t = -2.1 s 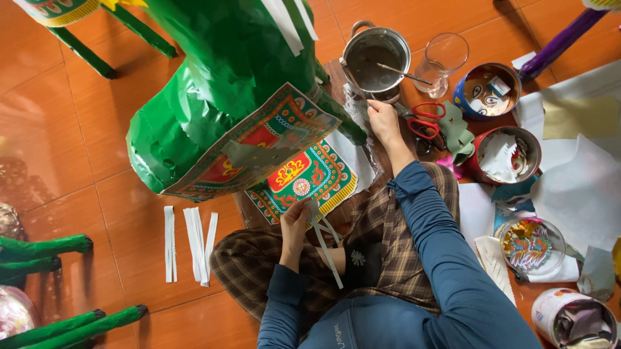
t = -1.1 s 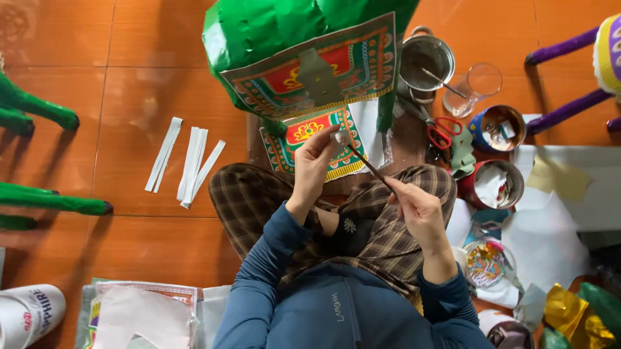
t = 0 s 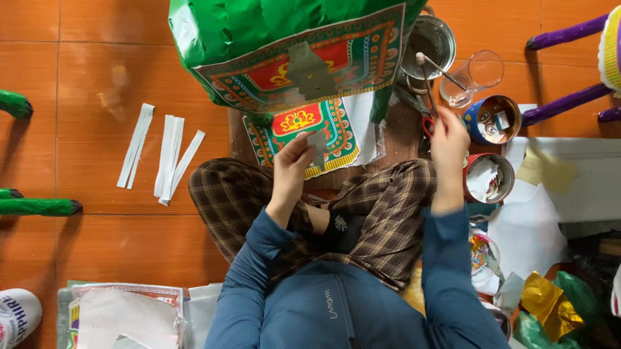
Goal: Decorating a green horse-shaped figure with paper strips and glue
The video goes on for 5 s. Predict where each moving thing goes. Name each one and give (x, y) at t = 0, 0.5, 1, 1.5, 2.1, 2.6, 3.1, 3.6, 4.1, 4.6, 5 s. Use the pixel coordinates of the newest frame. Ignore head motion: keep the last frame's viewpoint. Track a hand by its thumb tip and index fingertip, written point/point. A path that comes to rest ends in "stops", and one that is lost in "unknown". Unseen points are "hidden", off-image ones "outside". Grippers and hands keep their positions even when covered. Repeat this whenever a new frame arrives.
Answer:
green paper horse figure: (289, 41) (289, 41) (323, 20) (328, 30) outside (370, 9) (379, 22) (340, 47) (319, 42) (292, 25) (281, 15)
white fringed paper strip: (317, 147) (236, 157) (187, 158) hidden hidden hidden hidden hidden hidden hidden hidden
thin glue brush: (428, 87) (451, 77) stops
left hand: (314, 150)/(313, 131) (220, 156)/(205, 141) (182, 164)/(166, 150) (263, 84)/(255, 57) (326, 73)/(295, 24) (287, 60)/(286, 27) (261, 97)/(262, 57) (280, 127)/(265, 104) (270, 122)/(260, 117) (259, 126)/(235, 120) (261, 123)/(250, 118)
right hand: (439, 122)/(436, 107) (346, 149)/(341, 141) (257, 119)/(263, 108) (315, 146)/(316, 137) (323, 140)/(325, 124) (322, 143)/(324, 122) (319, 139)/(325, 131) (320, 155)/(325, 154) (382, 123)/(398, 99) (388, 132)/(405, 113) (467, 205)/(466, 205)

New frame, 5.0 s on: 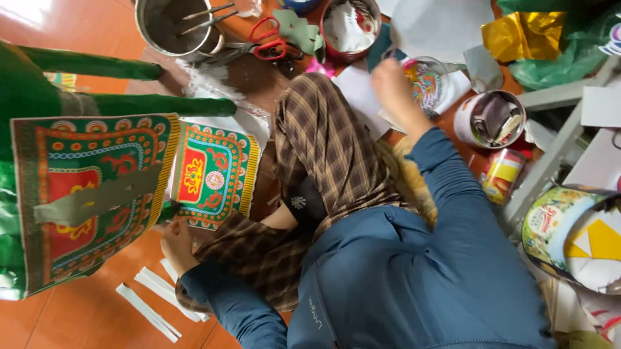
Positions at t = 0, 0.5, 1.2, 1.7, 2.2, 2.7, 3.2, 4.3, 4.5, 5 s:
thin glue brush: (209, 22) (209, 22) (209, 22) (209, 22) (209, 22) (209, 22) (192, 26) (215, 67) (220, 80) (219, 161)
red patterned saddle paper with white back: (361, 95) (361, 95) (369, 127) (287, 103) (191, 196) (209, 187) (205, 183) (212, 188) (207, 179) (194, 167)
left hand: (184, 214)/(178, 218) (203, 211)/(196, 207) (209, 208)/(200, 203) (203, 194)/(196, 186) (232, 196)/(209, 170) (239, 190)/(235, 186) (236, 186)/(232, 187) (227, 191)/(217, 180) (221, 179)/(216, 175) (215, 161)/(222, 166)
right hand: (375, 76)/(375, 76) (377, 104)/(389, 76) (381, 98)/(384, 87) (324, 94)/(325, 100) (242, 169)/(231, 163) (233, 81)/(222, 79) (231, 37)/(219, 32) (238, 69)/(233, 75) (235, 69)/(229, 71) (265, 150)/(257, 146)

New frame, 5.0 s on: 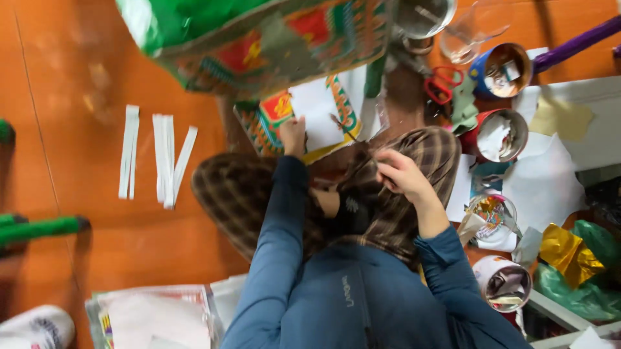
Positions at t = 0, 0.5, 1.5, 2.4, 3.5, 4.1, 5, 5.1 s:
thin glue brush: (351, 136) (300, 104) (312, 115) (334, 166) (315, 114) (315, 116) (348, 139) (370, 138)
red patterned saddle paper with white back: (315, 114) (313, 111) (308, 115) (306, 105) (308, 108) (310, 110) (313, 107) (315, 107)
right hand: (382, 161)/(377, 151) (318, 120)/(309, 112) (336, 140)/(325, 132) (347, 175)/(341, 164) (338, 141)/(323, 127) (338, 133)/(325, 125) (373, 155)/(361, 146) (392, 153)/(383, 149)

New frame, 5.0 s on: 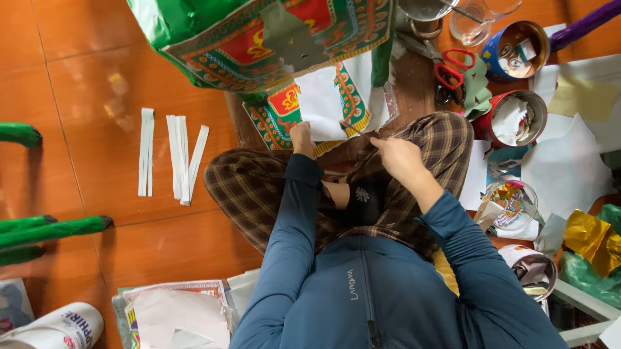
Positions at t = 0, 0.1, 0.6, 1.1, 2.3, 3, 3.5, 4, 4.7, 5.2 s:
thin glue brush: (358, 132) (380, 129) (434, 39) (443, 10) stops
red patterned saddle paper with white back: (321, 104) (325, 105) (339, 130) (359, 180) outside outside outside outside outside outside
left hand: (310, 121)/(308, 121) (311, 125)/(312, 126) (311, 133)/(308, 116) (304, 146)/(293, 119) outside outside outside outside (254, 13)/outside (254, 11)/outside
right hand: (385, 147)/(372, 139) (405, 144)/(396, 141) (431, 68)/(430, 59) (350, 144)/(342, 120) outside outside outside outside outside outside

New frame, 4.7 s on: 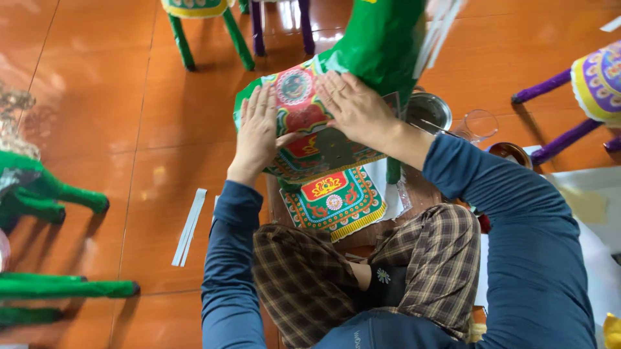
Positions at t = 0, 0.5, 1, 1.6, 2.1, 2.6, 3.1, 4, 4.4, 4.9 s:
green paper horse figure: (325, 116) (325, 116) (325, 116) (325, 116) (306, 128) (284, 137) (302, 122) (339, 76) (344, 76) (348, 59)
red patterned saddle paper with white back: (296, 92) (299, 109) stops
left hand: (301, 139)/(272, 89) (301, 138)/(272, 89) (293, 145)/(272, 93) (342, 201)/(342, 195) (353, 221)/(350, 208) (364, 236)/(357, 222) (356, 239)/(348, 226) (314, 183)/(298, 165) (310, 181)/(299, 166) (309, 180)/(291, 163)
right hand: (327, 127)/(316, 86) (340, 134)/(327, 107) (356, 159)/(351, 138) (393, 206)/(391, 200) (368, 194)/(381, 170) (376, 176)/(389, 149) (362, 171)/(367, 163) (357, 165)/(371, 150) (360, 165)/(372, 148) (368, 174)/(381, 149)

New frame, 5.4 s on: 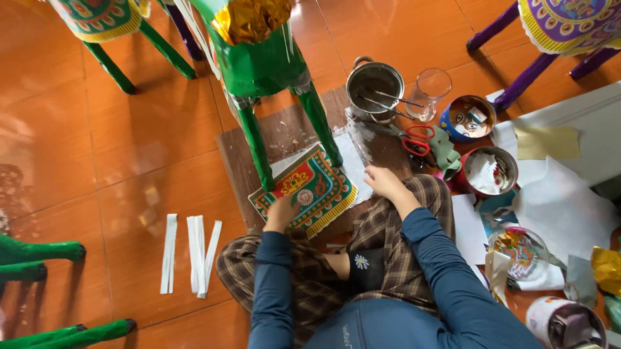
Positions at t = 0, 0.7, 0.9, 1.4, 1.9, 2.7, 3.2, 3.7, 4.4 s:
large curved decorative paper with white back: (558, 208) (558, 208) (558, 208) (558, 208) (558, 208) (558, 208) (558, 208) (589, 227) (419, 196)
left hand: (301, 203)/(293, 202) (309, 221)/(302, 216) (309, 222)/(300, 218) (306, 221)/(291, 209) (310, 216)/(297, 210) (306, 229)/(298, 216) (304, 233)/(296, 224) (301, 236)/(297, 234) (307, 211)/(307, 205)
right hand: (364, 179)/(363, 172) (363, 193)/(368, 194) (361, 191)/(361, 197) (344, 195)/(351, 189) (354, 200)/(364, 198) (516, 214)/(528, 213) (520, 215)/(533, 215) (544, 214)/(548, 220) (353, 216)/(345, 207)

